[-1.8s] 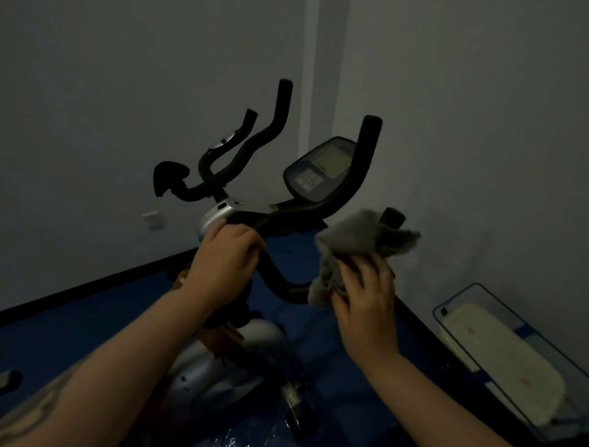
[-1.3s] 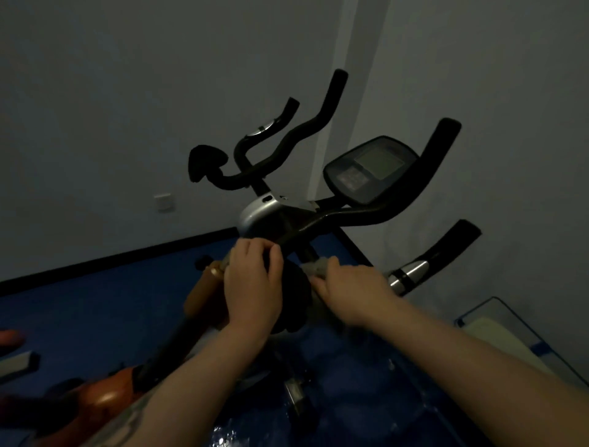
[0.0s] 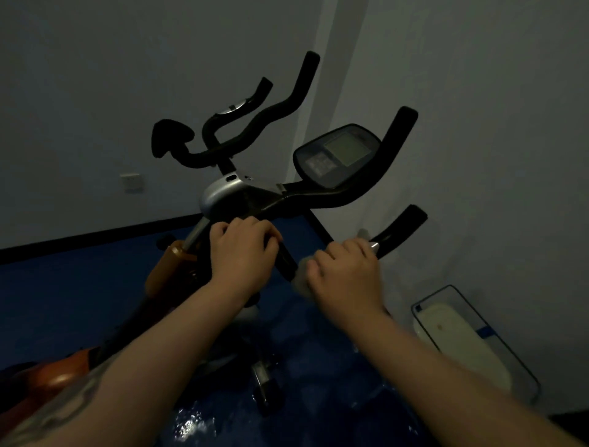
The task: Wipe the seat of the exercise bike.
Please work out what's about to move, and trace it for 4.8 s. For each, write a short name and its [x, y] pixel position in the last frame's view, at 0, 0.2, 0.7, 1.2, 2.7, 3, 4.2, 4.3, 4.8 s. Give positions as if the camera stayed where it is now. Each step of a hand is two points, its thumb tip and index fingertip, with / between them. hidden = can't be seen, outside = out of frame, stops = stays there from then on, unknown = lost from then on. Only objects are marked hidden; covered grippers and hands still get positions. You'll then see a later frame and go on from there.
gray cleaning cloth: [308, 275] [313, 280] [393, 227] [395, 215] [332, 257] [287, 278] [306, 265] [325, 265] [354, 256]
left hand: [273, 229]/[279, 233] [286, 236]/[288, 230] [290, 248]/[289, 248] [293, 246]/[293, 249] [273, 241]/[285, 244] [242, 233]/[252, 226] [255, 237]/[256, 239] [278, 239]/[281, 240] [294, 239]/[308, 243]
right hand: [314, 258]/[325, 270] [317, 258]/[336, 263] [392, 211]/[398, 208] [422, 221]/[421, 209] [302, 306]/[320, 257] [280, 276]/[295, 263] [333, 283]/[310, 254] [333, 280]/[323, 251] [339, 252]/[369, 260]

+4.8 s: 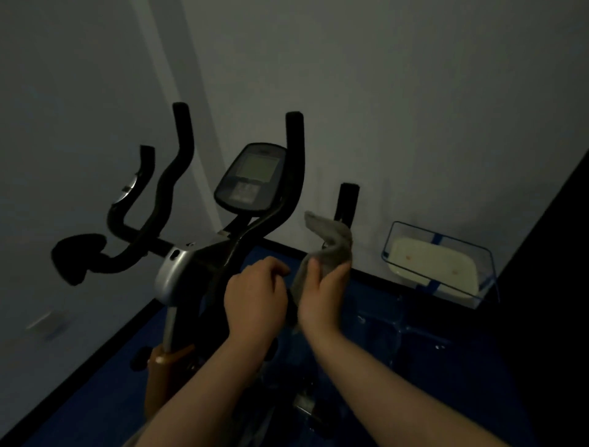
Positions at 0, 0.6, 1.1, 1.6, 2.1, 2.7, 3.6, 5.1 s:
gray cleaning cloth: [327, 251] [342, 212] [342, 184] [337, 222] [301, 264] [280, 299] [209, 259] [263, 225]
left hand: [272, 270]/[285, 265] [268, 269]/[281, 267] [269, 274]/[281, 271] [268, 274]/[281, 270] [207, 300]/[208, 297] [208, 300]/[220, 314] [186, 315]/[209, 319] [235, 232]/[239, 224]
right hand: [315, 256]/[339, 246] [332, 210]/[349, 200] [340, 171]/[336, 176] [335, 204]/[329, 211] [296, 301]/[300, 281] [238, 278]/[247, 276] [218, 270]/[215, 266] [277, 217]/[267, 211]

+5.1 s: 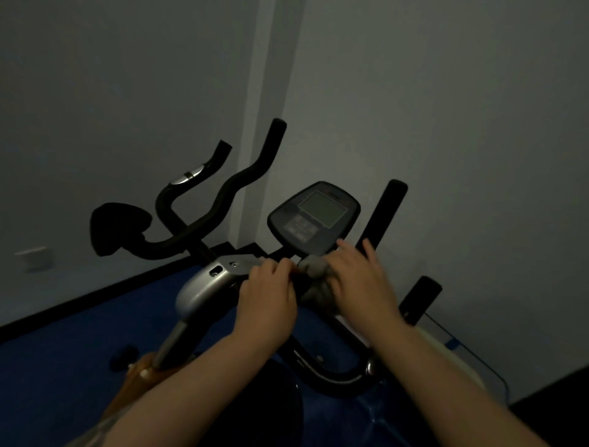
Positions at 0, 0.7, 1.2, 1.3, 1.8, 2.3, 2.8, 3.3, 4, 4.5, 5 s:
gray cleaning cloth: [316, 278] [351, 260] [374, 242] [357, 243] [361, 238] [358, 226] [310, 272] [322, 274] [282, 270] [189, 272] [239, 257]
left hand: [289, 276]/[295, 268] [317, 254]/[316, 268] [321, 247]/[321, 259] [319, 248]/[319, 262] [319, 247]/[317, 265] [308, 243]/[311, 259] [289, 284]/[288, 263] [283, 285]/[279, 277] [183, 275]/[193, 259] [159, 274]/[193, 272] [214, 265]/[222, 248]
right hand: [334, 276]/[325, 265] [373, 278]/[357, 249] [396, 232]/[384, 218] [369, 248]/[361, 238] [375, 240]/[365, 229] [379, 229]/[367, 215] [312, 274]/[305, 268] [336, 244]/[335, 245] [265, 237]/[264, 228] [201, 287]/[184, 277] [241, 266]/[239, 256]

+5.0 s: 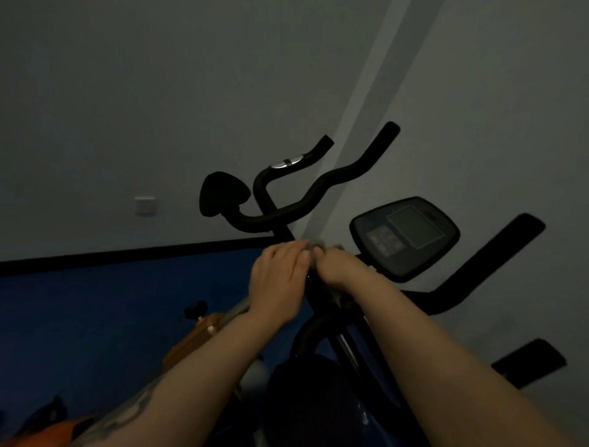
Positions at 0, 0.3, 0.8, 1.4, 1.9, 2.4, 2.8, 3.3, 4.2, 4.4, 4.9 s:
gray cleaning cloth: [318, 251] [351, 240] [401, 225] [371, 232] [416, 248] [427, 243] [419, 240] [352, 243] [277, 262] [275, 258] [329, 276]
left hand: [301, 250]/[306, 237] [315, 234]/[309, 254] [330, 237]/[328, 244] [333, 238]/[329, 245] [334, 240]/[329, 247] [336, 241]/[330, 247] [335, 241]/[331, 246] [314, 225]/[326, 230] [245, 254]/[268, 262] [249, 244]/[271, 258] [294, 272]/[271, 254]
right hand: [319, 260]/[317, 249] [329, 276]/[326, 270] [380, 220]/[391, 204] [359, 230]/[370, 204] [391, 239]/[413, 213] [399, 229]/[435, 207] [389, 232]/[411, 205] [343, 219]/[335, 229] [263, 284]/[249, 278] [257, 274]/[247, 250] [341, 267]/[319, 254]

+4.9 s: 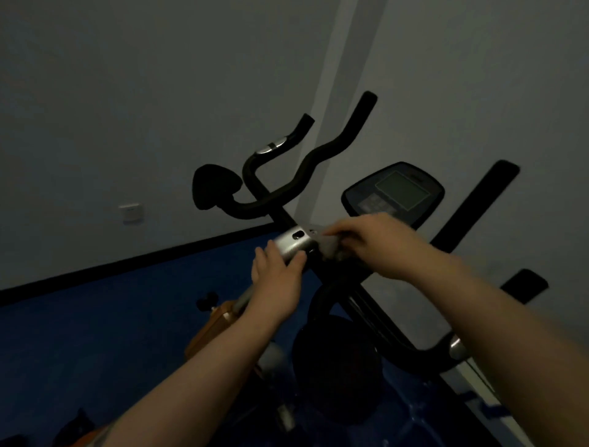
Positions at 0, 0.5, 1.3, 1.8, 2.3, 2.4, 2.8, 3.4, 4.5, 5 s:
gray cleaning cloth: [331, 246] [365, 292] [356, 302] [371, 328] [365, 326] [363, 320] [356, 310] [428, 339] [484, 310] [492, 290]
left hand: [298, 248]/[272, 236] [345, 289]/[351, 271] [340, 307]/[343, 312] [353, 305]/[341, 323] [349, 302]/[338, 321] [348, 302]/[335, 320] [342, 301]/[335, 320] [341, 294]/[330, 324] [338, 295]/[332, 328] [339, 295]/[333, 328]
right hand: [341, 236]/[319, 228] [380, 330]/[357, 312] [348, 311]/[358, 305] [365, 329]/[371, 312] [357, 325]/[360, 300] [347, 314]/[343, 299] [347, 311]/[344, 296] [435, 330]/[441, 331] [493, 295]/[494, 287] [527, 259]/[510, 263]

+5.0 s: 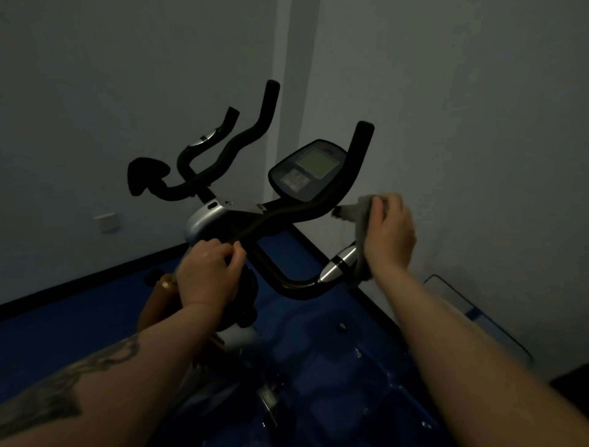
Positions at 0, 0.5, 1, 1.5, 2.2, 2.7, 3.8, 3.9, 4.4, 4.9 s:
gray cleaning cloth: [362, 227] [338, 250] [301, 289] [288, 292] [285, 293] [340, 261] [291, 281] [311, 285] [271, 275] [267, 270]
right hand: [380, 196]/[374, 203] [318, 255]/[320, 249] [288, 278]/[288, 268] [262, 267]/[275, 258] [261, 272]/[274, 255] [333, 246]/[342, 248] [296, 281]/[313, 280] [307, 272]/[320, 278] [268, 262]/[263, 241] [254, 267]/[266, 252]

